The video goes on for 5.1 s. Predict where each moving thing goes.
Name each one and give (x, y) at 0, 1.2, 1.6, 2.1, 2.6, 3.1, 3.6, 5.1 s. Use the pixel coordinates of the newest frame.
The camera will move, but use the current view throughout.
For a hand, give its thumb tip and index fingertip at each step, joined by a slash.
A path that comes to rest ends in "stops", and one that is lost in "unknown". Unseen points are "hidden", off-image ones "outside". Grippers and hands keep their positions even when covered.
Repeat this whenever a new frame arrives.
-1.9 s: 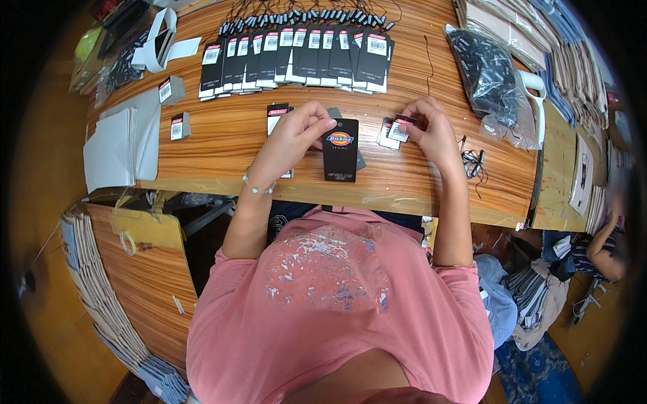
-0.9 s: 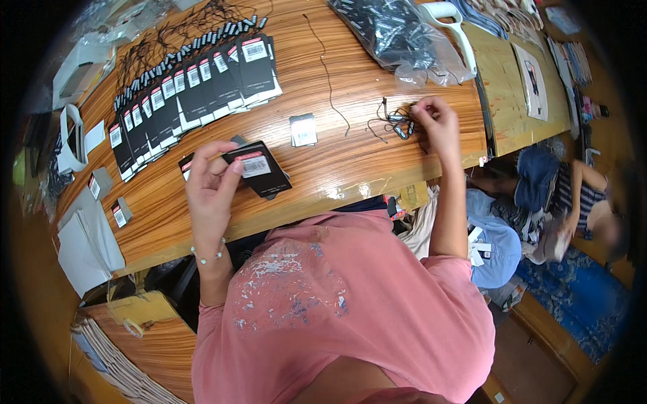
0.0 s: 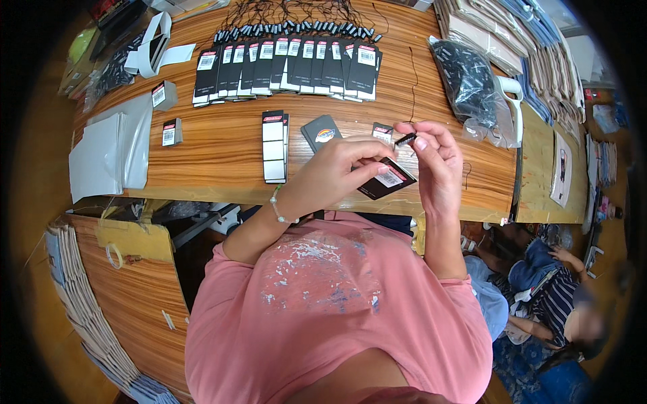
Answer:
black Dickies logo hang tag: (386, 180) (340, 141) (339, 131) (347, 126) (344, 127) (348, 124) (309, 93) (352, 172)
small barcode tag with red stripe: (389, 175) (342, 133) (341, 126) (346, 122) hidden hidden hidden hidden
black string with plastic seal: (405, 139) (388, 152) (370, 149) (363, 130) (363, 121) (360, 131) (356, 122) (364, 152)
left hand: (383, 167)/(390, 159) (327, 134)/(333, 121) (331, 124)/(331, 103) (337, 123)/(336, 107) (346, 134)/(347, 116) (345, 135)/(348, 120) (337, 144)/(348, 135) (283, 124)/(273, 102)
right hand: (421, 139)/(418, 123) (413, 128)/(419, 101) (368, 136)/(371, 119) (362, 125)/(370, 117) (368, 124)/(373, 120) (364, 122)/(373, 108) (363, 119)/(356, 116) (373, 131)/(371, 116)

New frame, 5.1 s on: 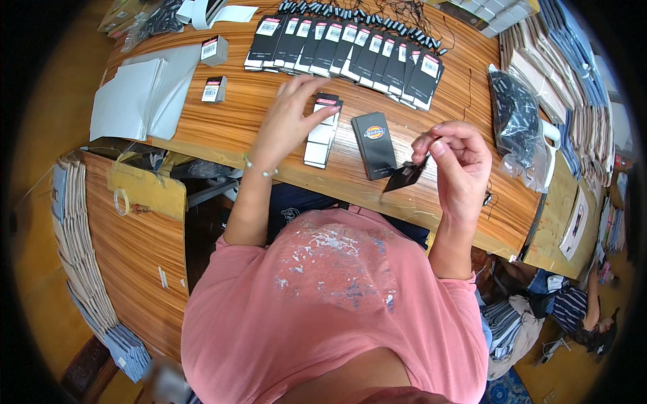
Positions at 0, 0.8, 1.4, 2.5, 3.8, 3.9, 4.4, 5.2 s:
black Dickies logo hang tag: (404, 178) (409, 164) hidden hidden (419, 133) (416, 131) (404, 124) (393, 156)
small barcode tag with red stripe: hidden (409, 156) hidden hidden hidden hidden (406, 125) hidden
black string with plastic seal: (421, 162) (422, 162) (423, 163) hidden (407, 132) (406, 130) (388, 113) (398, 123)
long black and white hang tag: (320, 130) (397, 126) (409, 131) (373, 85) (419, 137) (417, 133) (402, 131) (402, 163)
left hand: (337, 110)/(332, 85) (392, 132)/(393, 113) (403, 140)/(403, 124) (392, 132)/(408, 126) (402, 141)/(399, 124) (405, 138)/(400, 121) (391, 125)/(388, 106) (393, 132)/(402, 112)
right hand: (435, 144)/(436, 130) (414, 136)/(427, 127) (424, 134)/(435, 114) (424, 117)/(418, 116) (494, 123)/(488, 116) (505, 124)/(499, 116) (489, 126)/(492, 102) (413, 140)/(429, 120)

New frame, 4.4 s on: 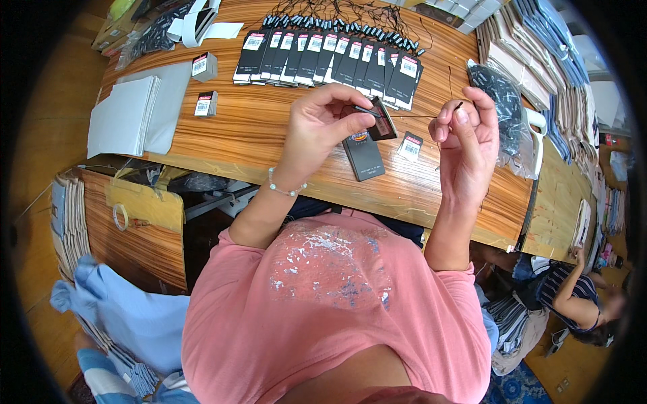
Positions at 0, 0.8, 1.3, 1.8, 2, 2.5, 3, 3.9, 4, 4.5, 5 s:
black Dickies logo hang tag: (381, 120) (372, 150) (385, 159) (381, 163) (379, 164) (347, 123) (301, 96) (263, 54) (266, 54) (270, 59) (267, 54)
small barcode tag with red stripe: (383, 121) hidden hidden hidden hidden (349, 120) (298, 77) (271, 41) (273, 40) (276, 44) (272, 39)
black string with plastic seal: (366, 111) (375, 119) (381, 133) (387, 141) (387, 135) (387, 57) (311, 29) (272, 7) (274, 7) (279, 11) (280, 17)
long black and white hang tag: (375, 123) (376, 152) hidden hidden hidden (346, 130) (298, 104) (261, 58) (264, 58) (269, 63) (265, 59)
left hand: (370, 123)/(366, 105) (371, 128)/(377, 108) (378, 137)/(385, 125) (386, 147)/(394, 136) (386, 142)/(395, 133) (343, 92)/(336, 72) (305, 81)/(299, 54) (268, 38)/(268, 26) (269, 40)/(268, 27) (271, 42)/(267, 30) (263, 40)/(253, 22)
right hand: (462, 113)/(464, 91) (391, 134)/(404, 114) (392, 145)/(408, 131) (391, 156)/(403, 134) (389, 148)/(403, 119) (390, 64)/(376, 69) (340, 2)/(330, 3) outside outside outside outside

